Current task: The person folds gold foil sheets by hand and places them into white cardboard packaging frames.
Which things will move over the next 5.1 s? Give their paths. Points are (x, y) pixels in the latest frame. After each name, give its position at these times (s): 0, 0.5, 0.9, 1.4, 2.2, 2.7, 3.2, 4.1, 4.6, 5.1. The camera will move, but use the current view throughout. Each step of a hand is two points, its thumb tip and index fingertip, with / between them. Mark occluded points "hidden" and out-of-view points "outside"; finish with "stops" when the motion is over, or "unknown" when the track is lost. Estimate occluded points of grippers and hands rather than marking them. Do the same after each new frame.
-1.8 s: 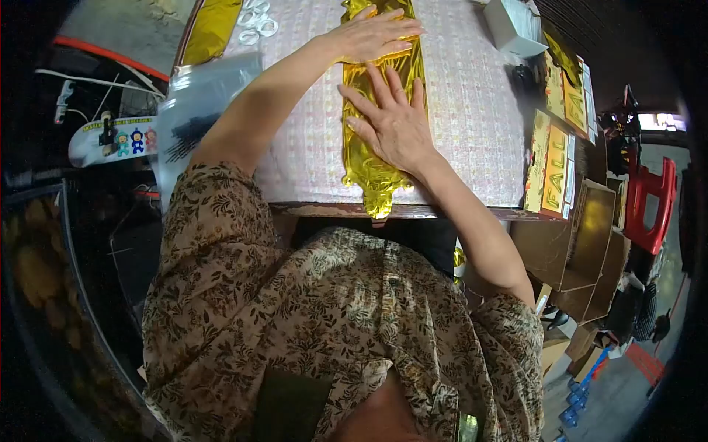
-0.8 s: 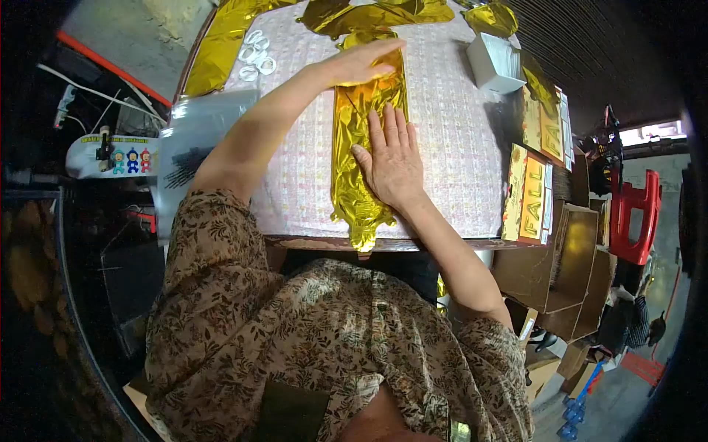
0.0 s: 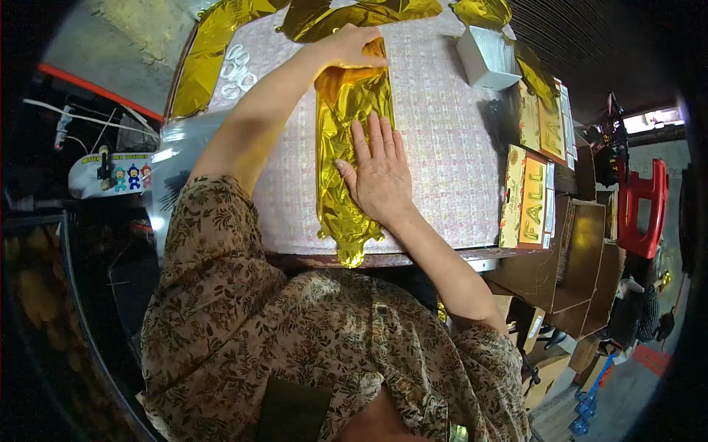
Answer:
left hand: (384, 62)/(382, 31) (339, 62)/(331, 54) (340, 60)/(331, 54) (342, 45)/(345, 37) (344, 48)/(345, 36) (375, 64)/(377, 49) (384, 81)/(382, 57) (387, 95)/(396, 67) unknown

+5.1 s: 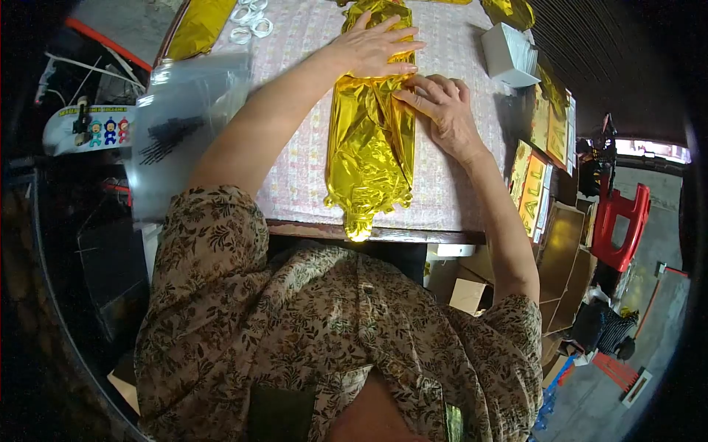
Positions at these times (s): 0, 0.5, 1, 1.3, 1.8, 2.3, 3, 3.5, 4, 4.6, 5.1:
gold foil balloon sheet: (373, 96) (375, 98) (376, 105) (377, 74) (383, 47) (380, 43) (371, 49) (367, 46) (369, 46) (367, 45) (377, 49)
right hand: (417, 107)/(401, 93) (417, 107)/(401, 94) (420, 106)/(400, 94) (427, 101)/(411, 84) (410, 93)/(410, 86) (405, 87)/(409, 90) (401, 86)/(414, 78) (369, 56)/(395, 30) (371, 58)/(398, 37) (370, 59)/(393, 35) (412, 51)/(422, 32)

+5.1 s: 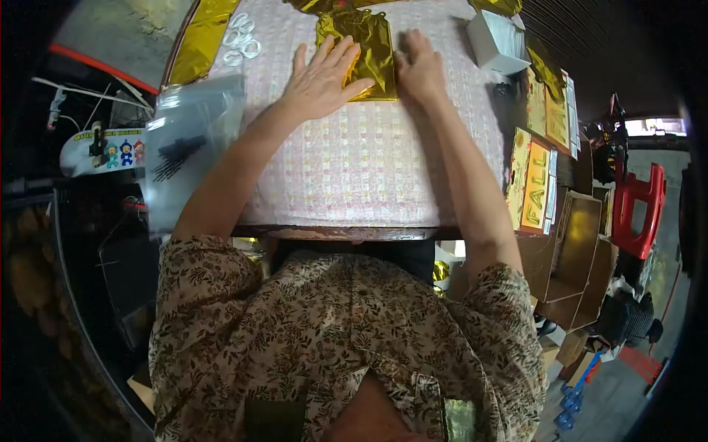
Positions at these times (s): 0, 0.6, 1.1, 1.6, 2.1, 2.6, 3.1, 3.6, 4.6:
gold foil balloon sheet: (358, 55) (359, 53) (361, 34) (374, 126) stops
right hand: (395, 52)/(403, 32) (386, 35)/(395, 34) (379, 16)/(386, 17) (413, 147)/(407, 133) (416, 144)/(411, 135) (423, 147)/(414, 137) (384, 107)/(419, 81) unknown

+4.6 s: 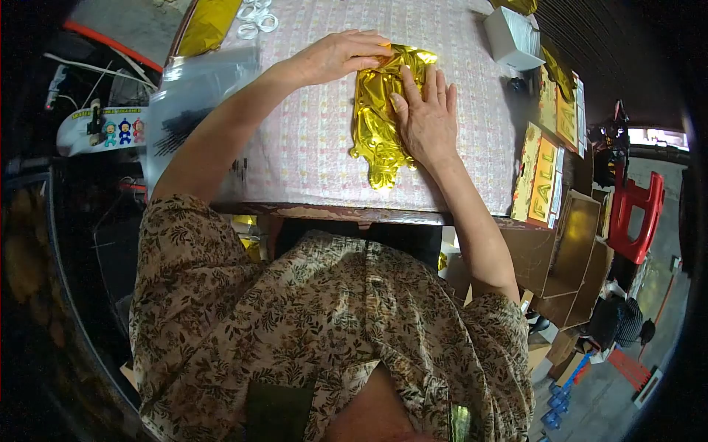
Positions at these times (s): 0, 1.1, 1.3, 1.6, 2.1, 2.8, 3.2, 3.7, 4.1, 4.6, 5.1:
left hand: (373, 61)/(389, 48) (356, 40)/(356, 37) (356, 40)/(356, 37) (355, 39)/(357, 36) (408, 69)/(430, 53) (403, 75)/(427, 58) (407, 79)/(427, 58) (405, 77)/(427, 66) (406, 83)/(432, 67) (351, 90)/(374, 76) (357, 110)/(372, 100)

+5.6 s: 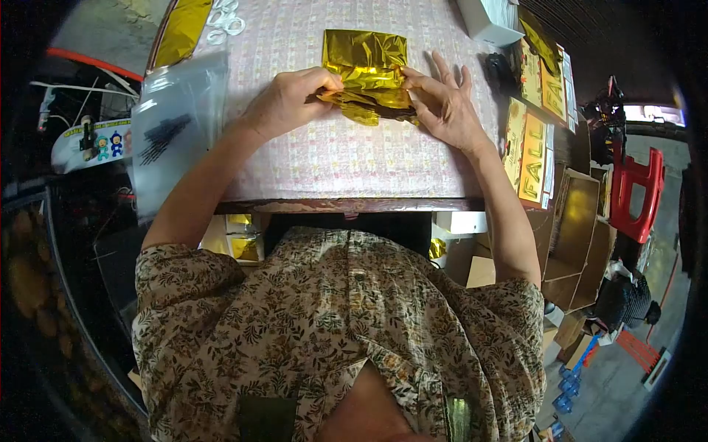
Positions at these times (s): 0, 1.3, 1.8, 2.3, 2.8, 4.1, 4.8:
gold foil balloon sheet: (366, 77) (367, 67) (366, 62) (367, 65) (361, 65) (369, 67) (370, 65)
left hand: (325, 106)/(334, 88) (320, 96)/(323, 83) (334, 83)/(321, 83) (333, 84)/(322, 88) (339, 83)/(322, 87) (352, 87)/(355, 52) (357, 78)/(357, 45)
right hand: (419, 105)/(407, 87) (412, 97)/(408, 89) (404, 88)/(407, 92) (406, 90)/(411, 96) (378, 91)/(406, 51) (356, 98)/(389, 60) (355, 104)/(383, 63)

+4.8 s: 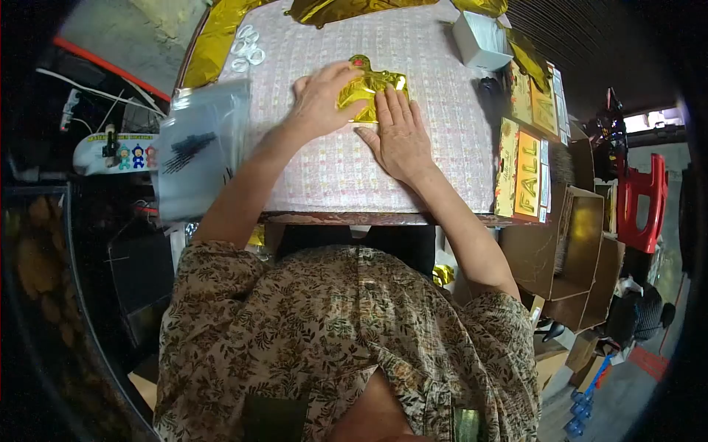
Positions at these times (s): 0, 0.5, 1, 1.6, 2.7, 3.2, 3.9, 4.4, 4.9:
left hand: (362, 106)/(362, 77) (367, 88)/(358, 62) (371, 84)/(360, 60) (371, 88)/(365, 75) (371, 81)/(375, 67) (357, 123)/(367, 80) unknown
right hand: (360, 129)/(384, 92) (361, 128)/(386, 92) (362, 128)/(386, 92) (362, 128)/(386, 92) (362, 129)/(378, 93) (362, 129)/(376, 93) (375, 126)/(375, 110) (376, 114)/(379, 109) (416, 87)/(412, 94)

